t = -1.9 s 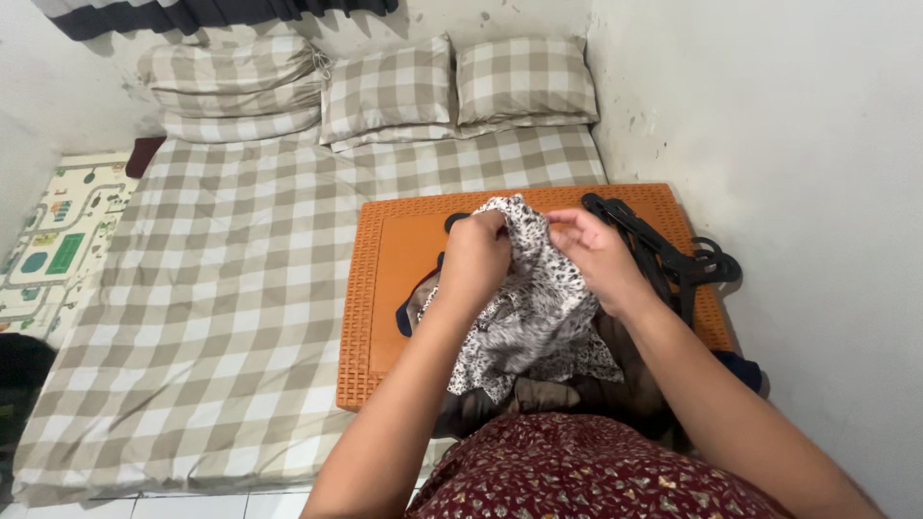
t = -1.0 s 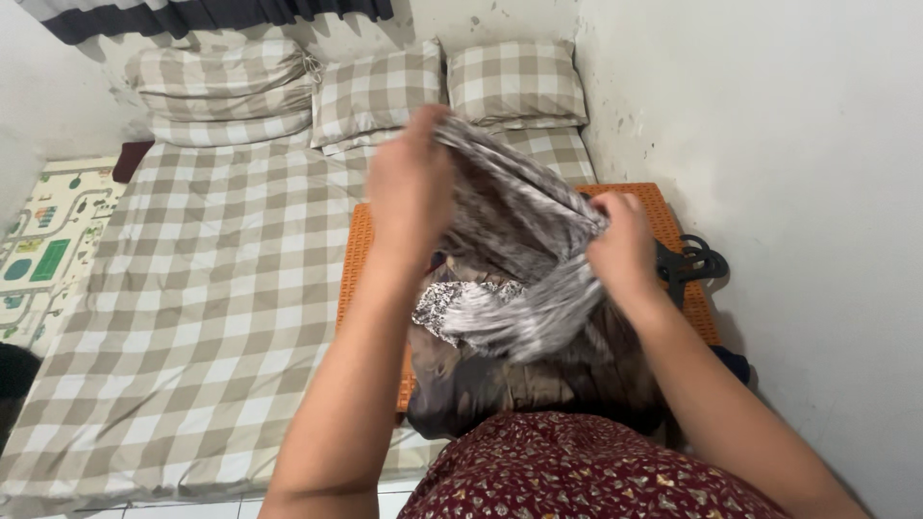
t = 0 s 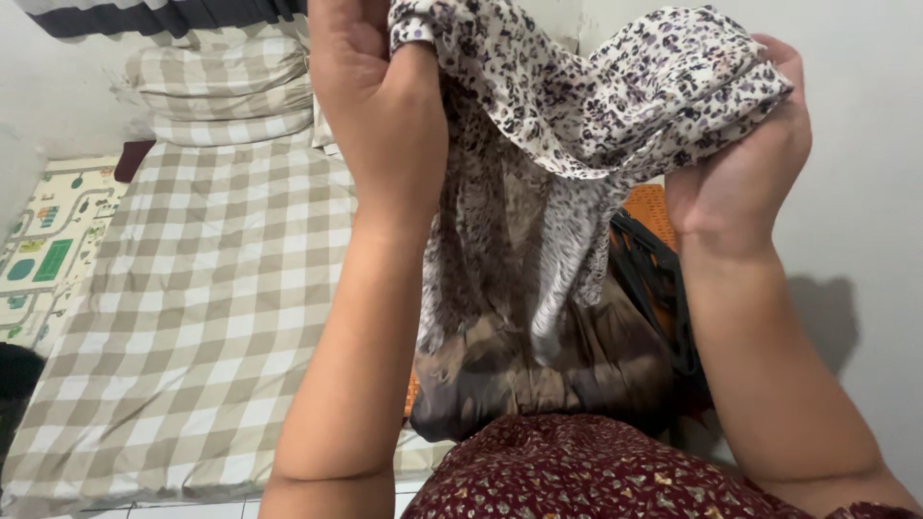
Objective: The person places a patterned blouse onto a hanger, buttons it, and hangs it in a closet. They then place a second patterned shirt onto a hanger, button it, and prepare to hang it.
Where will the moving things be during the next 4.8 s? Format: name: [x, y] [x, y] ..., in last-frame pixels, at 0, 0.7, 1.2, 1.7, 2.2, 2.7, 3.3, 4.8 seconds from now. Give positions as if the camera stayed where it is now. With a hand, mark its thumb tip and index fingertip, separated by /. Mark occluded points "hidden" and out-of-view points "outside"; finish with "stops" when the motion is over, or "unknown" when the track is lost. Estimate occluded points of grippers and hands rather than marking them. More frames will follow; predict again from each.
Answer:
white blouse with dark speckled print: [555, 151] [525, 312] [516, 329] [510, 330] [509, 333] [508, 323] [511, 316] [500, 317]
black plastic hanger: [664, 256] [664, 256] [650, 262] [650, 269] [662, 260] [634, 238] [586, 245] [567, 200]
left hand: [416, 41]/outside [451, 245]/[447, 251] [479, 286]/[465, 303] [469, 289]/[457, 306] [460, 279]/[456, 286] [451, 239]/[446, 238] [503, 224]/[502, 219] [501, 224]/[509, 203]
right hand: [760, 61]/[743, 39] [609, 251]/[613, 239] [654, 304]/[670, 299] [657, 312]/[667, 306] [683, 276]/[694, 273] [664, 250]/[669, 251] [608, 261]/[613, 262] [571, 279]/[588, 260]

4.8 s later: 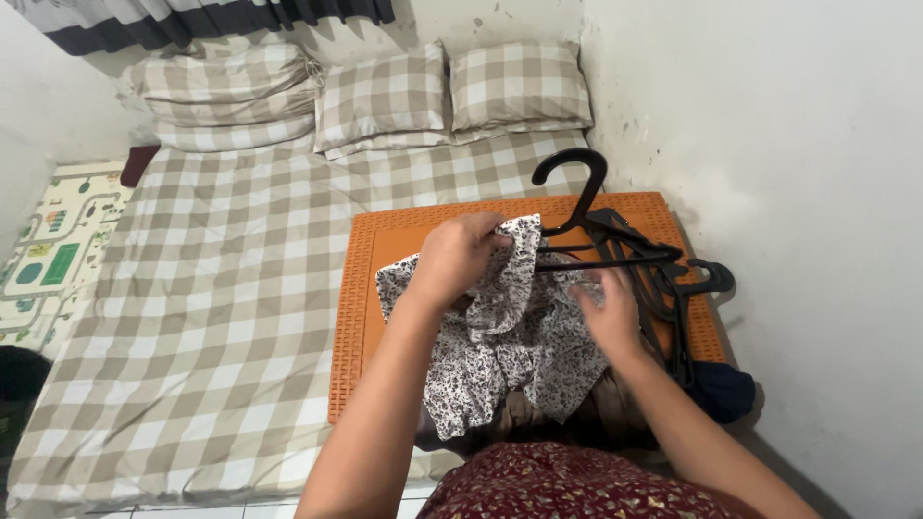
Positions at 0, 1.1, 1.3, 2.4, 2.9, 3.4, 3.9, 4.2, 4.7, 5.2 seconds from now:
white blouse with dark speckled print: [498, 332] [508, 319] [514, 309] [514, 308] [512, 298] [507, 288] [528, 283] [552, 224] [608, 42] [548, 198]
black plastic hanger: [555, 245] [536, 263] [520, 243] [548, 214] [521, 188] [516, 168] [531, 166] [560, 45] outside [544, 76]
left hand: [496, 239]/[504, 218] [470, 255]/[476, 233] [449, 242]/[462, 223] [438, 238]/[456, 221] [434, 216]/[424, 209] [406, 199]/[409, 191] [422, 183]/[428, 168] [425, 80]/[403, 56] outside [407, 90]/[375, 89]
right hand: [570, 290]/[588, 270] [655, 246]/[663, 245] [691, 238]/[684, 214] [602, 138]/[595, 141] [605, 203]/[660, 140] [647, 210]/[673, 178] [676, 178]/[698, 160] [764, 57]/[794, 45] outside [719, 85]/[738, 76]

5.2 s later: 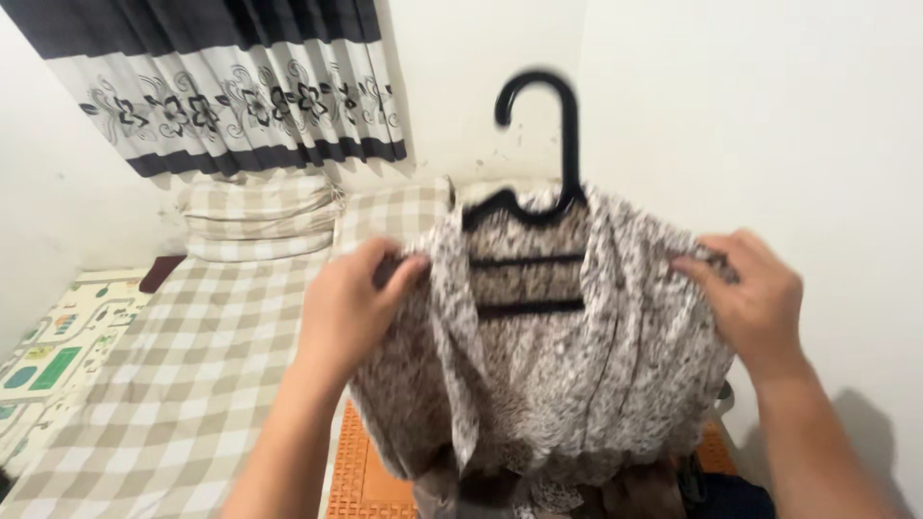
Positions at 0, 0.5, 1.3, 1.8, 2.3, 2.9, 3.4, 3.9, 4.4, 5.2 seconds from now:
white blouse with dark speckled print: [537, 346] [523, 431] [515, 454] [520, 465] [517, 456] [517, 455] [526, 465] [519, 457] [522, 457] [524, 451]
black plastic hanger: [531, 248] [512, 357] stops
left hand: [423, 261]/[397, 256] [451, 365]/[438, 368] [464, 446]/[463, 453] [488, 452]/[477, 448] [512, 446]/[515, 449] [445, 410]/[440, 429] [500, 479]/[484, 486] [459, 433]/[468, 441] [423, 425]/[418, 416] [446, 450]/[417, 446]
right hand: [671, 259]/[685, 253] [604, 372]/[616, 364] [559, 427]/[565, 418] [551, 458]/[562, 467] [575, 434]/[594, 445] [587, 421]/[593, 419] [564, 452]/[562, 456] [600, 421]/[616, 413] [588, 436]/[596, 457] [605, 436]/[617, 438]

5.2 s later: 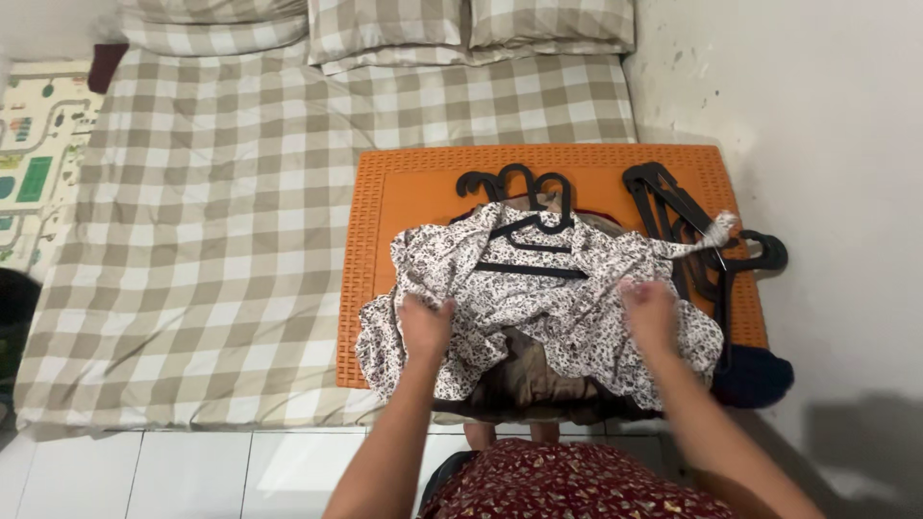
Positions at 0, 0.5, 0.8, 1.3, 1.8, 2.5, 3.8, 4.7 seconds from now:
left hand: [446, 304]/[415, 298] [505, 384]/[511, 375] [506, 322]/[505, 317] [534, 318]/[512, 316] [496, 304]/[498, 300] [550, 302]/[547, 295] [545, 306]/[545, 300] [542, 299]/[542, 300]
right hand: [626, 293]/[639, 294] [597, 369]/[591, 367] [589, 319]/[591, 317] [564, 307]/[563, 305] [588, 299]/[582, 279] [560, 297]/[565, 289] [551, 304]/[546, 295] [553, 297]/[554, 291]

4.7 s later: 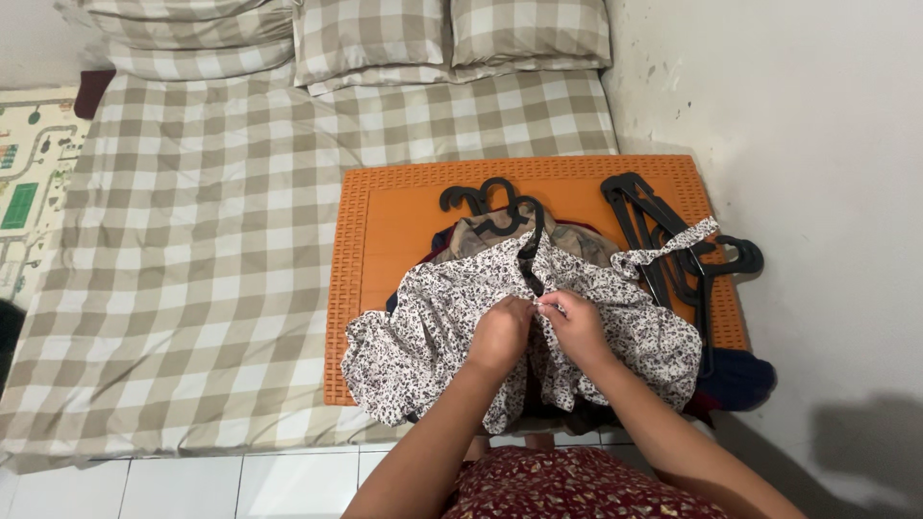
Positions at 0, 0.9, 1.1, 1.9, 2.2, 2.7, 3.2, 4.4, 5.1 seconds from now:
white blouse with dark speckled print: [525, 326] [525, 323] [525, 323] [517, 313] stops
left hand: [530, 310]/[530, 310] [534, 320]/[537, 309] [520, 326]/[517, 307] [504, 318]/[504, 317] [525, 321]/[522, 320] stops
right hand: [541, 307]/[542, 301] [542, 301]/[538, 296] [555, 288]/[545, 284] [552, 318]/[561, 314] [537, 324]/[540, 320] [532, 322]/[539, 322] [532, 322]/[543, 323] [536, 312]/[543, 298] [540, 310]/[552, 283]

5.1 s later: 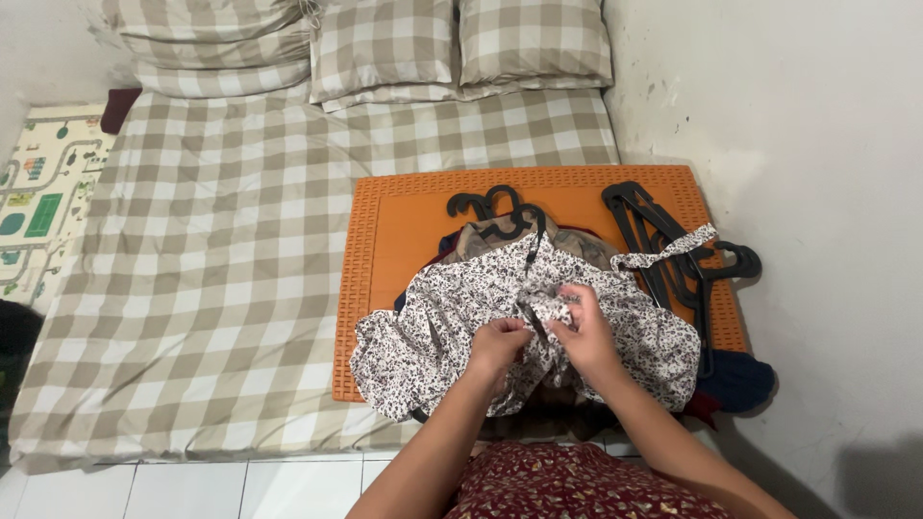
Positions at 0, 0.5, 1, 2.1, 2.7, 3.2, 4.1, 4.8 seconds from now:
left hand: [531, 333]/[528, 330] [531, 326]/[531, 331] [536, 330]/[532, 329] [532, 330]/[534, 324] [531, 321]/[532, 314] [532, 322]/[525, 324] [533, 309]/[532, 301] [526, 302]/[520, 299]
right hand: [547, 322]/[559, 296] [541, 326]/[540, 321] [541, 328]/[543, 327] [542, 331]/[543, 323] [540, 320]/[538, 311] [544, 315]/[542, 308] [543, 307]/[544, 299] [536, 300]/[532, 299]

